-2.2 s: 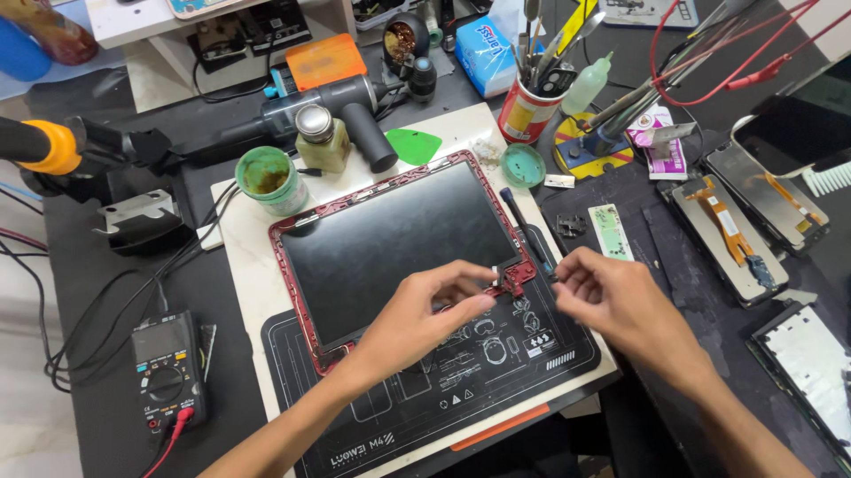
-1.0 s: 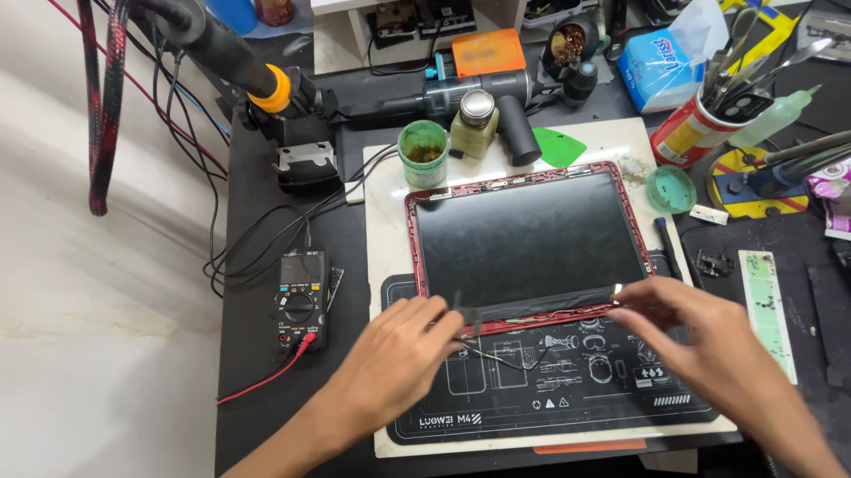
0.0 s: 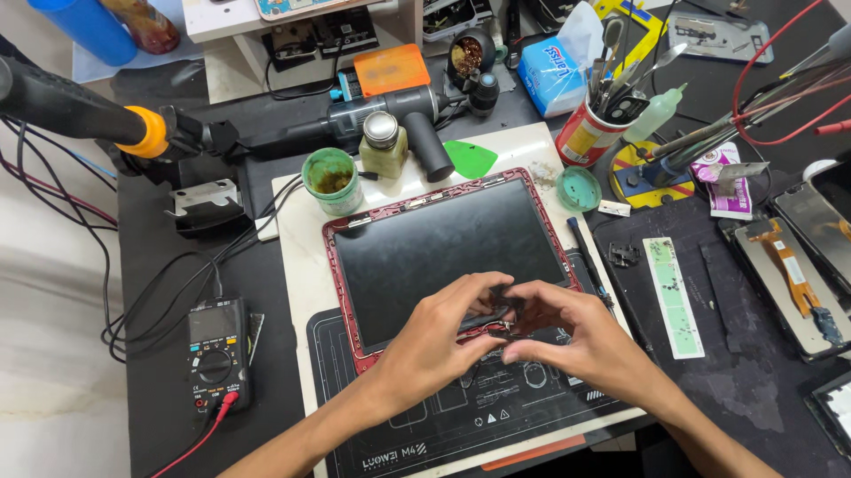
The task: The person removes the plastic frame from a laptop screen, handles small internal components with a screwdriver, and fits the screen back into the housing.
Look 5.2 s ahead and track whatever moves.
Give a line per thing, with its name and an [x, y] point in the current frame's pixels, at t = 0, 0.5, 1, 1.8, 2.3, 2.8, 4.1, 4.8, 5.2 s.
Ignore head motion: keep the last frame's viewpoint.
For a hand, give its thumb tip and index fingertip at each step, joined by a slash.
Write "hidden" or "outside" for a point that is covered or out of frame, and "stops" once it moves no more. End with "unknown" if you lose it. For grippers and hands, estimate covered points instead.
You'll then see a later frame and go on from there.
small metal hinge: [503, 311] [497, 315] [503, 308] [704, 288] stops
left hand: [501, 344]/[507, 280] [499, 339]/[505, 276] [517, 346]/[516, 294] [519, 301]/[515, 307] [474, 305]/[478, 309] [462, 283]/[461, 289] [410, 257]/[415, 258] [351, 296]/[346, 259] [341, 290]/[341, 251]
right hand: [510, 348]/[504, 305] [505, 347]/[499, 301] [528, 316]/[524, 304] [717, 265]/[716, 251] [496, 361]/[477, 325] [470, 344]/[479, 297] [534, 259]/[522, 227] [555, 235]/[550, 219] [571, 234]/[561, 227]

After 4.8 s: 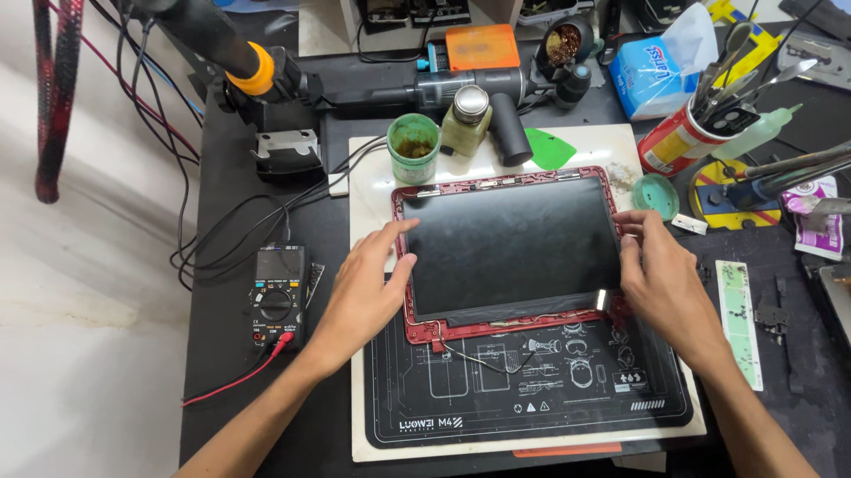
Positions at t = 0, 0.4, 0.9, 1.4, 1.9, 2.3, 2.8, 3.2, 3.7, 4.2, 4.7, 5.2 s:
laptop screen in red housing: [511, 252] [513, 256] [504, 284] [516, 280] [511, 279] [508, 278] [509, 281] [511, 284] [510, 287] [514, 288] [505, 276] [509, 275]
left hand: [411, 257]/[412, 220] [402, 250]/[406, 213] [416, 244]/[424, 212] [482, 321]/[490, 280] [488, 349]/[495, 310] [489, 344]/[496, 307] [487, 347]/[493, 307] [488, 347]/[490, 306] [482, 352]/[493, 329] [482, 355]/[487, 342] [495, 393]/[512, 356] [544, 397]/[558, 376]
right hand: [628, 233]/[624, 216] [642, 235]/[631, 227] [656, 302]/[637, 293] [627, 244]/[609, 237] [594, 224]/[576, 222] [587, 215]/[574, 223] [575, 210]/[573, 222] [573, 215]/[574, 223] [565, 214]/[573, 218] [559, 219]/[575, 222] [557, 233]/[565, 222] [561, 233]/[569, 222]

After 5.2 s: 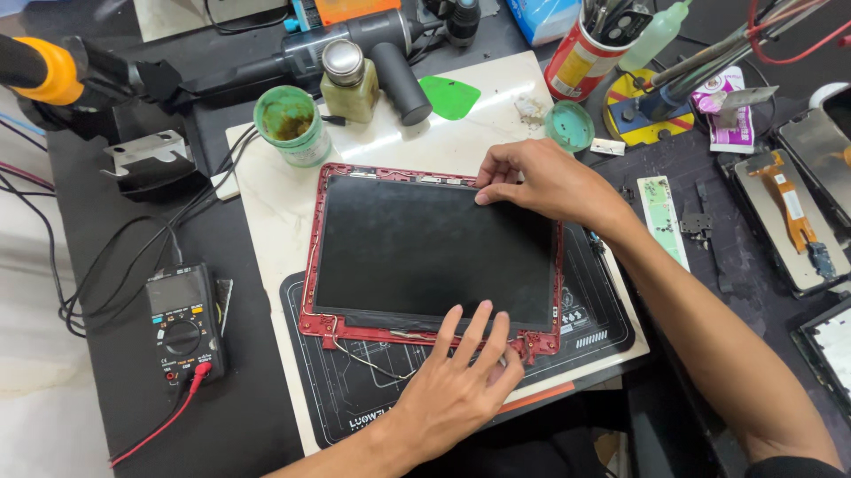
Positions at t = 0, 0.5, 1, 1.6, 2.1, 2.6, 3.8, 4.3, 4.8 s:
dark blue screwdriver: hidden hidden [576, 206] [627, 181] [673, 252] [662, 255] [684, 246] [648, 248] [662, 229]
left hand: [494, 375]/[503, 350] [492, 395]/[506, 359] [507, 383]/[515, 345] [524, 346]/[524, 313] [552, 335]/[535, 308] [561, 330]/[542, 306] [648, 260]/[670, 247] [652, 267]/[640, 229] [658, 289]/[638, 241]
right hand: [479, 199]/[486, 185] [487, 195]/[491, 181] [575, 199]/[591, 179] [622, 203]/[640, 161] [677, 262]/[763, 230] [666, 266]/[748, 235] [685, 266]/[729, 242] [655, 277]/[705, 239] [654, 281]/[698, 251]

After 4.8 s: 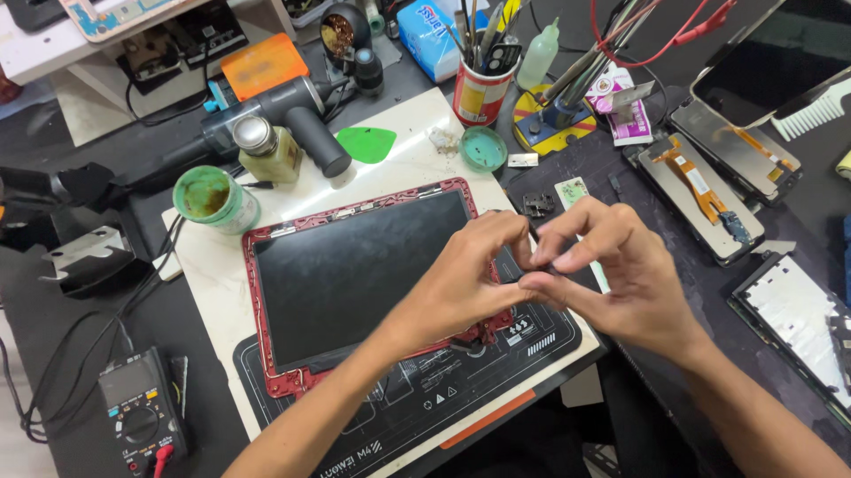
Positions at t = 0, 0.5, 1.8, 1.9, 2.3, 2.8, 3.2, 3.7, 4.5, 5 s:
dark blue screwdriver: [536, 242] [530, 262] [518, 268] [527, 255] [621, 203] [702, 177] [693, 255] [666, 258] stops
left hand: [546, 294]/[525, 254] [533, 300]/[530, 257] [518, 318]/[513, 261] [502, 311]/[505, 260] [538, 283]/[524, 268] [607, 263]/[590, 251] [591, 228]/[579, 221] [594, 233]/[585, 213] [426, 341]/[414, 316] [434, 366]/[421, 332]
right hand: [538, 288]/[559, 256] [545, 275]/[567, 241] [538, 278]/[556, 243] [550, 259]/[567, 222] [657, 198]/[712, 141] [731, 162]/[806, 102] [672, 204]/[674, 167] [653, 187]/[682, 149] [597, 186]/[625, 152] [643, 153]/[674, 126]

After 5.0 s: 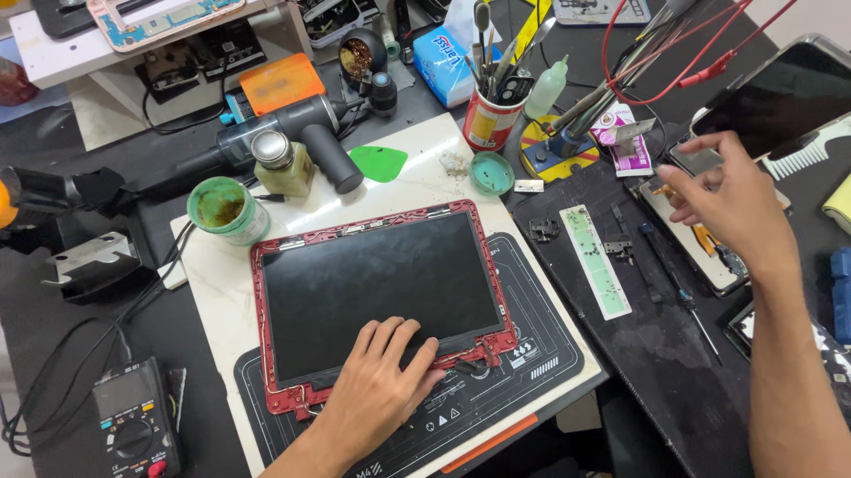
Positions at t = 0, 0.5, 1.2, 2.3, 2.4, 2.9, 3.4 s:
laptop screen in red housing: [380, 300] [380, 300] [380, 300] [377, 308] [378, 309] [380, 312] [384, 330]
left hand: [440, 377]/[429, 342] [483, 365]/[478, 330] [463, 375]/[469, 335] [416, 399]/[434, 358] [417, 398]/[435, 360] [419, 399]/[439, 363] [413, 426]/[427, 393]
right hand: [655, 175]/[685, 150] [655, 187]/[681, 140] [549, 208]/[536, 194] [455, 205]/[448, 193] [453, 207]/[449, 199] [426, 238]/[449, 222] [441, 266]/[469, 248]

